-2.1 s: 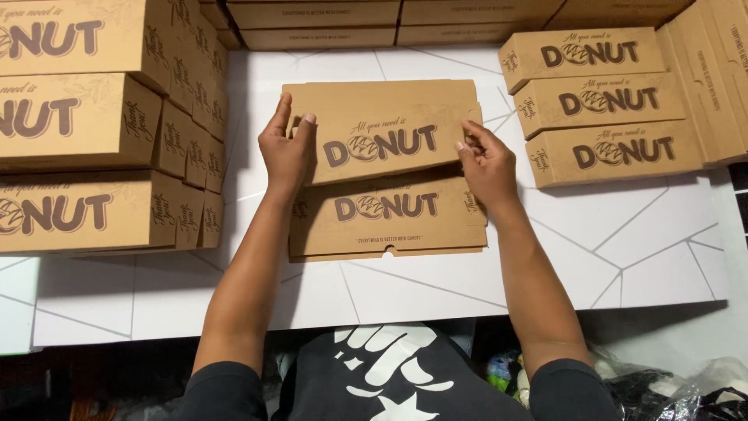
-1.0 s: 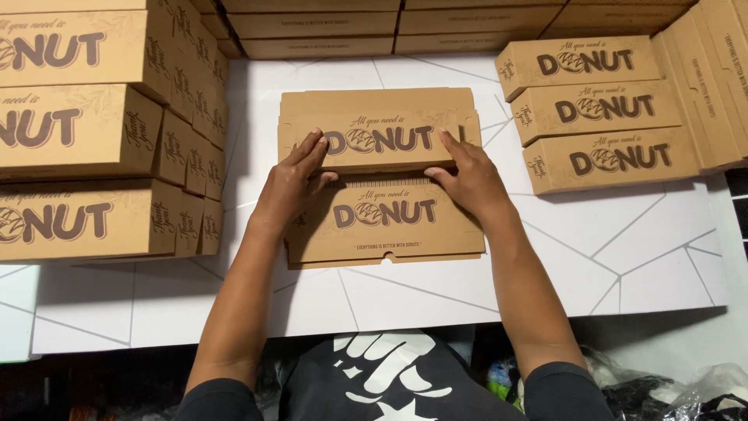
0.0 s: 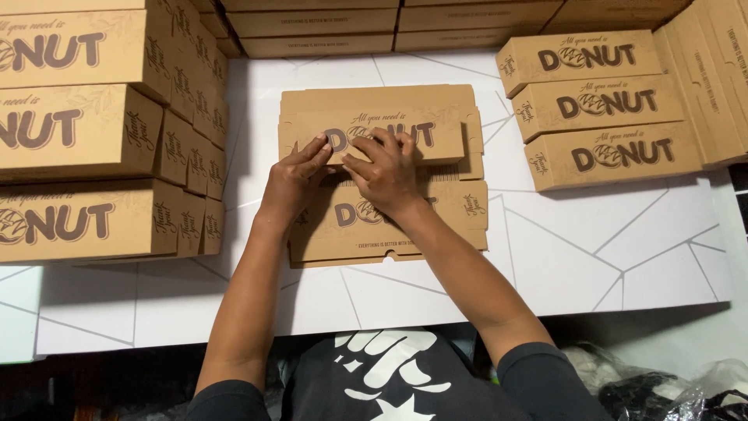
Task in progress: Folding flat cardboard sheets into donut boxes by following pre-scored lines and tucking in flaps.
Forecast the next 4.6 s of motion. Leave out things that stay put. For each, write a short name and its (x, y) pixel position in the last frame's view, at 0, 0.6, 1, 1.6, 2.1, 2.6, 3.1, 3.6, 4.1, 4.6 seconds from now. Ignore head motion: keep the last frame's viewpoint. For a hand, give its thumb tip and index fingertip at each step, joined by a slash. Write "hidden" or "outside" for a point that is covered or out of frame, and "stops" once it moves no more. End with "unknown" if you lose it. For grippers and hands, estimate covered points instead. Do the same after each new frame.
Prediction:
assembled brown donut box: (379, 138) (387, 134) (388, 125) (414, 128) (537, 121) (663, 203) (636, 203) (624, 204) stops
left hand: (328, 167)/(331, 149) (313, 167)/(289, 128) (311, 170)/(304, 143) (330, 175)/(326, 150) (352, 226)/(346, 192) (346, 270)/(352, 206) (343, 268)/(350, 204) (343, 268)/(351, 205) (350, 272)/(350, 209) (352, 268)/(348, 210)
right hand: (347, 163)/(346, 162) (451, 166)/(485, 124) (449, 155)/(474, 129) (443, 141)/(455, 141) (569, 153)/(570, 148) (700, 220)/(704, 220) (669, 211)/(667, 217) (662, 213)/(677, 231) (536, 196)/(539, 195) (447, 262)/(446, 223)

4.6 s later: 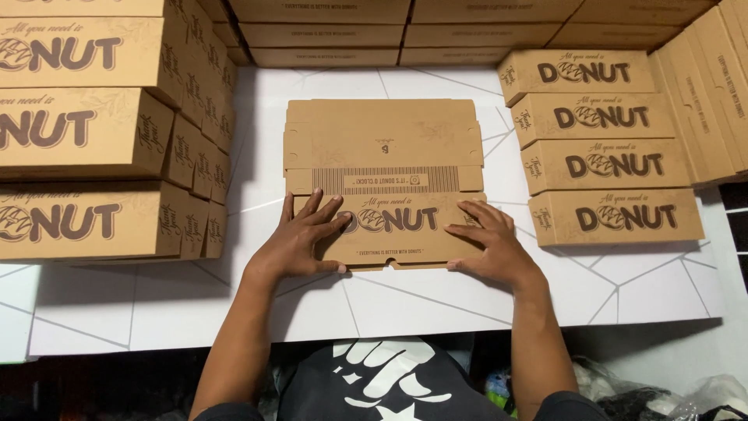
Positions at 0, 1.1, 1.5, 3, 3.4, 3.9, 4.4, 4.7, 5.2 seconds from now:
flat cardboard donut box sheet: (385, 181) (388, 182) (394, 175) (389, 189) (385, 194) (377, 199) (376, 195) stops
left hand: (352, 274)/(349, 216) (324, 285)/(334, 229) (306, 207)/(306, 182) (364, 139)/(351, 108) (365, 137)/(353, 122) (373, 143)/(369, 130) (365, 143)/(368, 124) (338, 144)/(339, 123) (369, 146)/(375, 125)
right hand: (446, 270)/(445, 232) (479, 235)/(468, 230) (496, 181)/(494, 176) (450, 126)/(460, 93) (462, 117)/(451, 105) (417, 149)/(414, 123) (405, 151)/(400, 127) (432, 151)/(429, 127) (405, 150)/(400, 128)

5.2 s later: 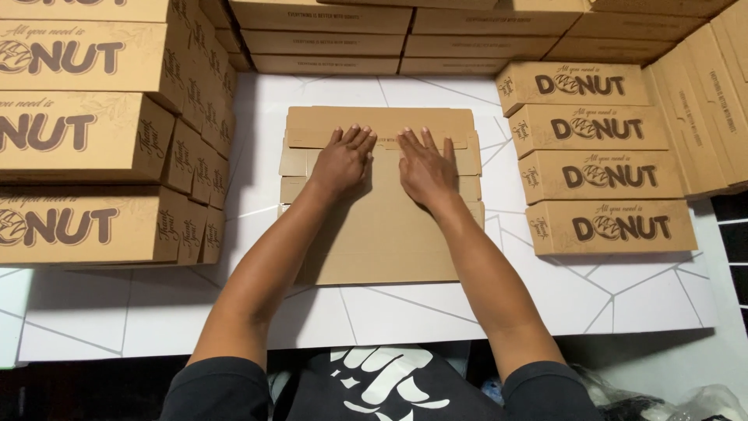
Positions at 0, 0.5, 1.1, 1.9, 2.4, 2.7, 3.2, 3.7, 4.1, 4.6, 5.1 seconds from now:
left hand: (370, 155)/(375, 134) (360, 153)/(363, 133) (349, 158)/(354, 140) (346, 154)/(351, 130) (335, 155)/(339, 134) (374, 152)/(377, 131) (351, 148)/(353, 127) (365, 148)/(367, 129) (366, 149)/(368, 130) (377, 148)/(379, 128) (354, 147)/(356, 130)
right hand: (406, 160)/(400, 138) (405, 157)/(401, 135) (422, 154)/(421, 135) (398, 149)/(397, 127) (424, 154)/(427, 132) (396, 152)/(397, 130) (425, 150)/(428, 131) (418, 149)/(414, 134) (385, 148)/(383, 132) (430, 148)/(427, 132) (424, 148)/(425, 132)

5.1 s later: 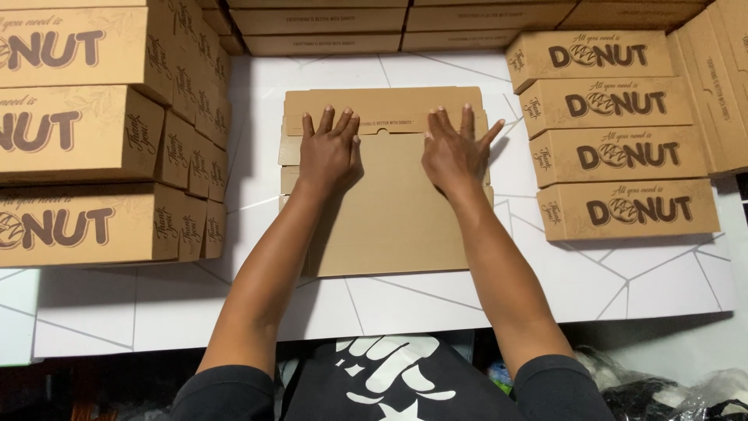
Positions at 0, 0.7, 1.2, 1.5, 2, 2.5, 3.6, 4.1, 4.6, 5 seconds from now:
left hand: (355, 136)/(357, 117) (354, 137)/(357, 118) (379, 138)/(382, 119) (327, 138)/(329, 118) (328, 137)/(330, 119) (360, 138)/(360, 116) (322, 138)/(320, 118) (386, 136)/(386, 113) (322, 137)/(317, 115) (323, 136)/(318, 115)
right hand: (430, 135)/(431, 117) (448, 136)/(448, 118) (445, 134)/(448, 117) (431, 133)/(437, 116) (357, 137)/(357, 120) (437, 136)/(438, 118) (358, 138)/(359, 120) (429, 135)/(431, 115) (408, 138)/(409, 117) (374, 145)/(381, 120)

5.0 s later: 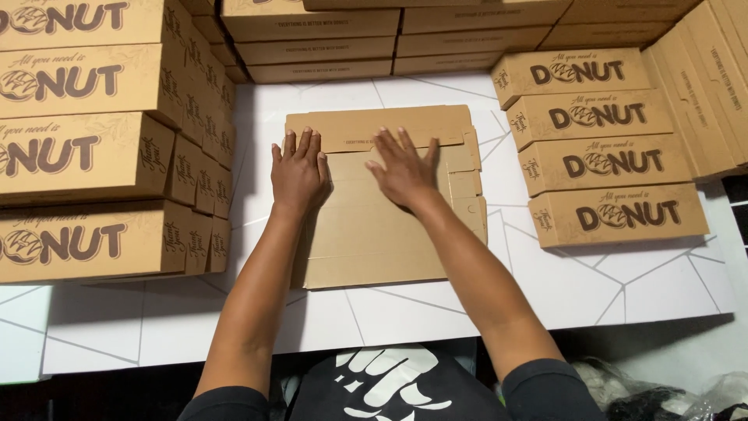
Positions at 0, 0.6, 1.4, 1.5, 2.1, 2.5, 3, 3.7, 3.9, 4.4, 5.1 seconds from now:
flat cardboard donut box sheet: (383, 208) (385, 209) (385, 209) (387, 206) (388, 208) (383, 211) (387, 209) (387, 209) (386, 212) (392, 205) (396, 190)
left hand: (321, 154)/(317, 135) (364, 158)/(361, 136) (325, 159)/(320, 137) (336, 158)/(328, 134) (334, 155)/(332, 134) (322, 157)/(321, 136) (335, 156)/(327, 134) (325, 157)/(324, 135) (326, 157)/(322, 137) (312, 142)/(320, 130) (324, 162)/(325, 161)
right hand: (369, 161)/(376, 138) (408, 161)/(421, 135) (394, 161)/(402, 135) (412, 158)/(424, 133) (412, 157)/(424, 133) (346, 162)/(344, 140) (424, 158)/(433, 136) (384, 161)/(390, 136) (359, 165)/(358, 143) (453, 133)/(441, 131) (473, 163)/(465, 158)

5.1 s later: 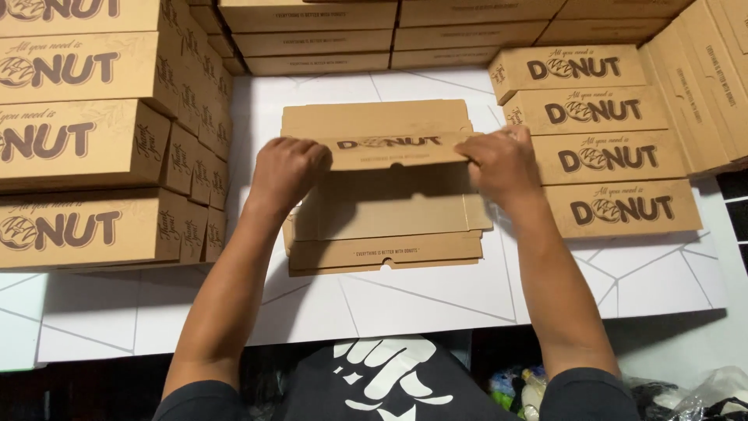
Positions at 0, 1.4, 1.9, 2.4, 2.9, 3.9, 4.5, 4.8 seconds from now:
left hand: (320, 155)/(321, 154) (342, 165)/(340, 143) (357, 168)/(356, 144) (356, 170)/(356, 147) (357, 168)/(356, 146) (340, 166)/(338, 143) (367, 167)/(367, 144) (333, 165)/(333, 143)
right hand: (468, 157)/(460, 152) (422, 157)/(424, 140) (403, 154)/(398, 136) (418, 156)/(422, 139) (420, 156)/(423, 140) (388, 163)/(390, 142) (420, 160)/(428, 140) (389, 162)/(392, 141)

